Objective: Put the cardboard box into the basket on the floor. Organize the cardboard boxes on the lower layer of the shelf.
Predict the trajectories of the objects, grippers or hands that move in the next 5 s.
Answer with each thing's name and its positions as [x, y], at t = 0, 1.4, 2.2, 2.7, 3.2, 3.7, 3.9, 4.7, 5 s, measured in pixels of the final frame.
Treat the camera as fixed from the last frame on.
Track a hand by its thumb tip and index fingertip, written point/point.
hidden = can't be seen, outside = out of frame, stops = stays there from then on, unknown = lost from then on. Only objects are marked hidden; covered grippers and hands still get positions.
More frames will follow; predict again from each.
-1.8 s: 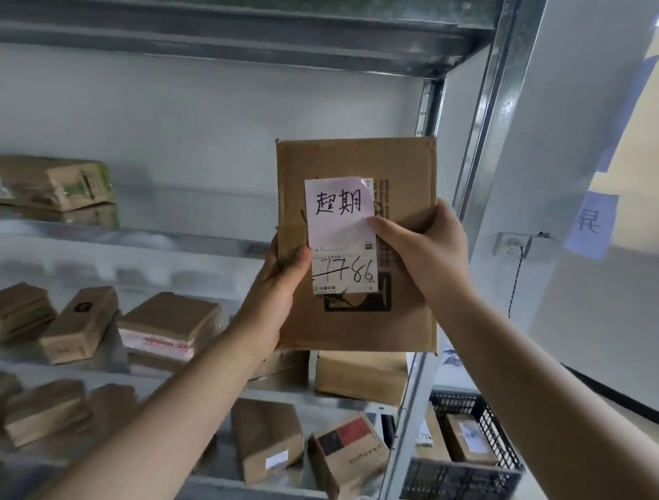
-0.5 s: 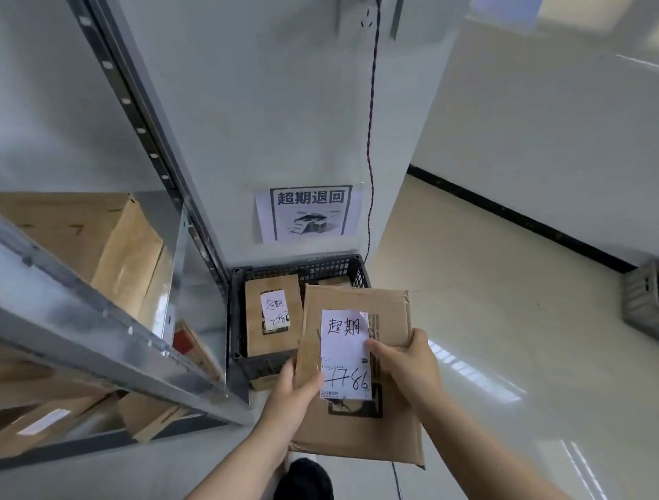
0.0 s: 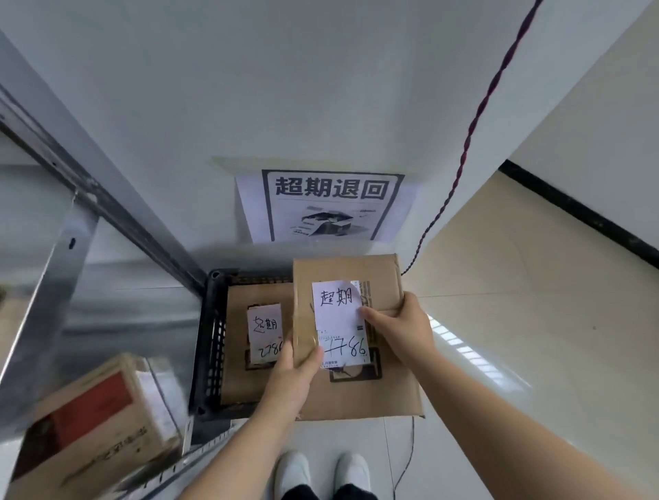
left hand: [326, 345]/[312, 333] [327, 333]/[294, 304] outside/[303, 445] unknown
right hand: [362, 309]/[387, 299] [359, 313]/[390, 285] outside/[421, 447] unknown

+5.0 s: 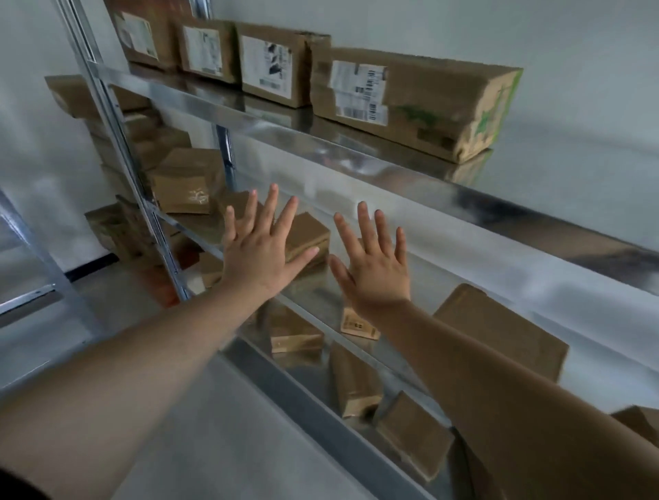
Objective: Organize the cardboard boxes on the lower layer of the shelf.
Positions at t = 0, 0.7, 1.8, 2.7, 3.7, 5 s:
larger taped cardboard box with narrow label: [187, 180] [187, 180] [184, 174] [184, 166] [155, 152] [174, 169]
left hand: [315, 245]/[291, 193] [218, 200]/[204, 165] [170, 166]/[169, 160] [159, 175]/[161, 153] [145, 124]/[162, 142] [156, 162]/[162, 164]
right hand: [332, 254]/[343, 212] [221, 193]/[233, 165] [199, 173]/[217, 171] [185, 194]/[199, 173] [170, 133]/[174, 140] [175, 182]/[183, 178]

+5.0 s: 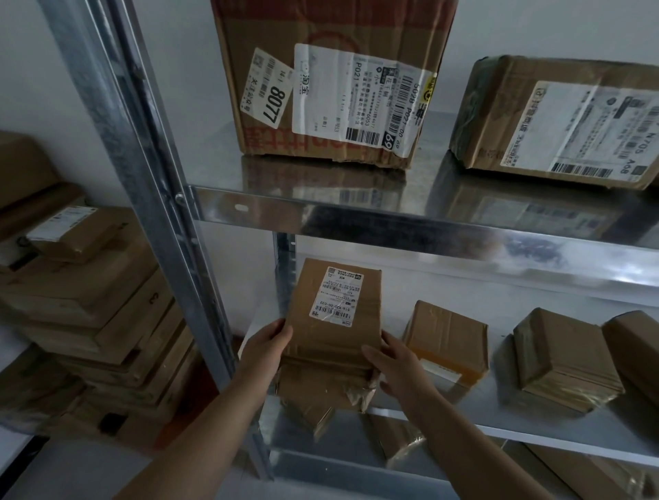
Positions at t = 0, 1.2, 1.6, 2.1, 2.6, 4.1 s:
larger taped cardboard box with narrow label: [332, 322] [317, 316] [313, 314] stops
left hand: [289, 322]/[297, 319] [348, 384]/[347, 374] [323, 350]/[322, 373] [333, 370]/[335, 385] [429, 327]/[403, 317] [423, 339]/[414, 325]
right hand: [365, 351]/[363, 334] [355, 304]/[338, 285] [357, 332]/[335, 305] [377, 322]/[376, 301] [473, 360]/[491, 335] [487, 356]/[491, 331]

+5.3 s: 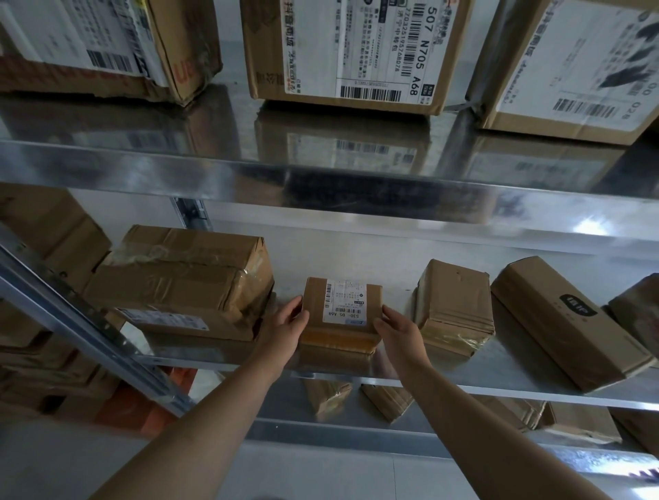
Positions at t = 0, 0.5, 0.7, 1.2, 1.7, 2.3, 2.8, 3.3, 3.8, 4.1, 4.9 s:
small cardboard box with amber tape: [342, 313] [334, 291] [326, 299] [320, 308] stops
small crumpled cardboard box with white label: [454, 307] [454, 307] [454, 307] [454, 307] [454, 307] [454, 307] [456, 305] [462, 284] [471, 314] [468, 314] [480, 287]
left hand: [306, 308]/[303, 296] [300, 325]/[292, 298] [293, 339]/[287, 312] [292, 348]/[281, 312] [375, 277]/[345, 233] [435, 299]/[419, 290] [437, 305]/[423, 291] [442, 311]/[447, 285] [434, 344]/[438, 327] [423, 307]/[421, 307] [451, 271]/[453, 265]
right hand: [378, 322]/[369, 308] [365, 317]/[362, 287] [358, 330]/[356, 305] [366, 348]/[378, 305] [437, 298]/[441, 259] [502, 310]/[499, 304] [496, 318]/[482, 314] [498, 320]/[495, 297] [508, 359]/[503, 344] [522, 334]/[515, 326] [526, 287]/[511, 275]

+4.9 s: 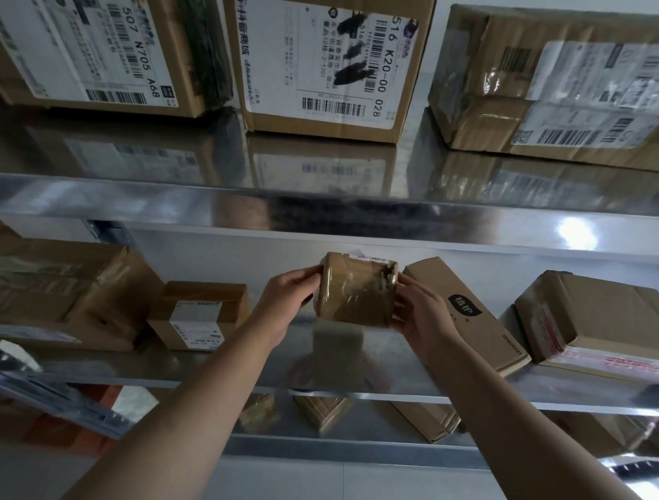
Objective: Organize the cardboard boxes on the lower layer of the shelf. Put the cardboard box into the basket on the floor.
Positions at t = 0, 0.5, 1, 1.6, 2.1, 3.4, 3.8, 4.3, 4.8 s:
small crumpled cardboard box with white label: [356, 290] [342, 322] [342, 330] [346, 317] [346, 329] [466, 437] outside outside outside
left hand: [318, 274]/[325, 268] [309, 340]/[312, 323] [307, 315]/[306, 316] [334, 308]/[315, 287] [337, 340]/[316, 353] [443, 441]/[438, 400] outside outside outside
right hand: [397, 288]/[384, 277] [380, 328]/[376, 323] [379, 358]/[374, 346] [357, 346]/[360, 339] [345, 334]/[374, 297] [498, 418]/[489, 413] outside outside outside

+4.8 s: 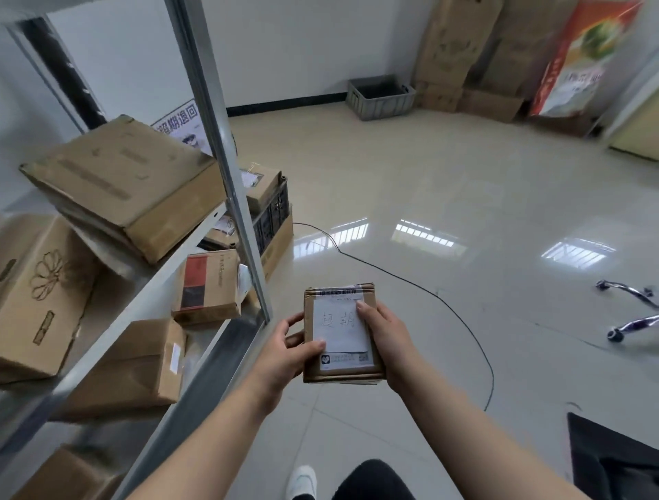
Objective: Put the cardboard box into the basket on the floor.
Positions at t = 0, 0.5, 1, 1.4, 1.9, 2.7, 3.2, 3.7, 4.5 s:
small crumpled cardboard box with white label: [343, 333] [365, 219] [322, 165] [287, 149] [247, 173] [202, 214] [201, 205] [230, 163] [229, 145]
left hand: [330, 345]/[311, 313] [360, 218]/[340, 208] [315, 167]/[298, 166] [281, 147]/[267, 147] [237, 171]/[228, 172] [202, 216]/[188, 216] [200, 207]/[187, 210] [228, 163]/[214, 169] [219, 152]/[195, 152]
right hand: [358, 304]/[350, 302] [376, 194]/[368, 196] [326, 143]/[321, 145] [288, 129]/[283, 132] [240, 159]/[238, 165] [197, 203]/[198, 208] [193, 190]/[199, 198] [224, 150]/[227, 158] [222, 138]/[215, 123]

